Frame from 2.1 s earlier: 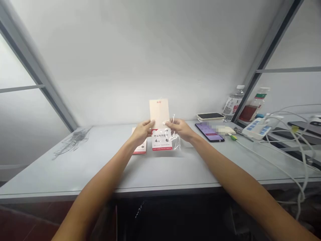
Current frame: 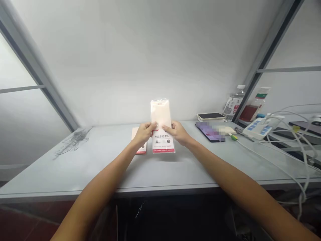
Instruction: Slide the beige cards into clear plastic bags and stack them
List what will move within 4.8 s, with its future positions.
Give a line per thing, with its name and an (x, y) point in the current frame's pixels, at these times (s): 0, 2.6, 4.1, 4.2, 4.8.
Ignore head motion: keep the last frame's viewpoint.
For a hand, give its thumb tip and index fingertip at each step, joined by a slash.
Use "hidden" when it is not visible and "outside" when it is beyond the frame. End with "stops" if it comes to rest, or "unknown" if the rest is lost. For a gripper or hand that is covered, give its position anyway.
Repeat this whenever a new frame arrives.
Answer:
beige card with red stripe: (162, 127) (164, 147) stops
clear plastic bag: (162, 125) (164, 146) stops
beige card with red stripe: (141, 145) (140, 135) (152, 121) (152, 120) (155, 124)
clear plastic bag: hidden (185, 136) (172, 119) (171, 119) (172, 128)
left hand: (159, 123)/(158, 130) (143, 134)/(138, 131) (155, 121)/(152, 115) (155, 121)/(152, 114) (158, 126)/(155, 118)
right hand: (163, 127)/(160, 126) (187, 130)/(188, 128) (172, 116)/(170, 108) (173, 115)/(172, 106) (167, 122)/(165, 116)

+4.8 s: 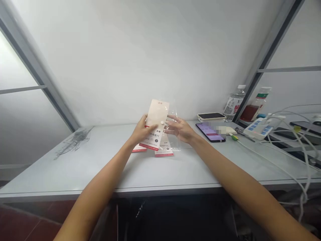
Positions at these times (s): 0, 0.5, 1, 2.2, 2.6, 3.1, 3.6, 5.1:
beige card with red stripe: (155, 125) (160, 129) (158, 128) (154, 125) stops
left hand: (158, 126)/(155, 118) (162, 130)/(159, 123) (159, 129)/(156, 120) (157, 125)/(151, 117) stops
right hand: (167, 122)/(165, 116) (164, 124)/(165, 122) (166, 123)/(168, 122) (164, 125)/(165, 122) (164, 125)/(164, 123) (163, 125)/(163, 123) (164, 124)/(164, 124) (159, 131)/(161, 123)

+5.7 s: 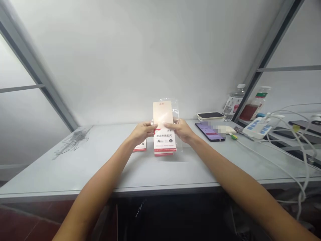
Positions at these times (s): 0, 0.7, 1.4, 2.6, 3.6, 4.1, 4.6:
clear plastic bag: (168, 125) (162, 125) stops
left hand: (159, 126)/(158, 128) (160, 126)/(153, 131) (159, 122)/(159, 130) stops

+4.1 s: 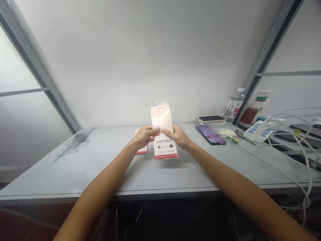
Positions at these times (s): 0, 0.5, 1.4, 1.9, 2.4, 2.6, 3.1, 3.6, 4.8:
beige card with red stripe: (164, 131) (164, 130) (164, 129) (163, 128) (163, 129) (163, 129) (162, 130) (162, 129) (157, 148)
clear plastic bag: (164, 129) (164, 129) (164, 128) (163, 127) (163, 128) (163, 128) (162, 130) (162, 129) (157, 147)
left hand: (160, 128)/(161, 131) (159, 129)/(161, 131) (159, 126)/(160, 130) (158, 125)/(160, 129) (158, 125)/(159, 131) (158, 126)/(159, 132) (160, 126)/(160, 133) (159, 126)/(159, 133) (154, 135)/(148, 140)
right hand: (163, 130)/(161, 129) (165, 129)/(162, 129) (164, 128)/(161, 128) (164, 128)/(161, 128) (164, 129)/(161, 128) (163, 129)/(161, 129) (163, 131)/(161, 129) (162, 129)/(160, 129) (169, 135)/(173, 137)

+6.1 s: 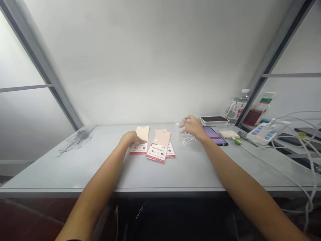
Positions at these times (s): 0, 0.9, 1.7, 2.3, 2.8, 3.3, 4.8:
beige card with red stripe: hidden (157, 125) (167, 126) (160, 126) (161, 126) (162, 125) (160, 126)
clear plastic bag: (187, 133) (176, 122) (173, 123) (175, 121) (183, 136) (173, 125) (176, 126)
right hand: (182, 121)/(183, 121) (175, 118)/(173, 116) (172, 123)/(171, 114) (178, 116)/(177, 117) (183, 114)/(185, 121) (179, 115)/(175, 119) (175, 119)/(178, 115)

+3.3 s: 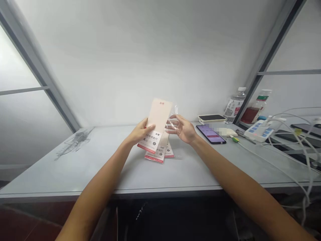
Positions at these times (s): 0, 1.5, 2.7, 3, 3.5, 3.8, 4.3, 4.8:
clear plastic bag: (171, 125) (173, 126) (174, 127) (175, 127) (182, 123) (179, 123) (181, 126) (169, 126)
right hand: (176, 115)/(172, 119) (171, 119)/(175, 115) (171, 120)/(174, 115) (172, 119)/(175, 114) (176, 115)/(180, 111) (176, 115)/(181, 112) (178, 114)/(183, 111) (167, 123)/(169, 120)

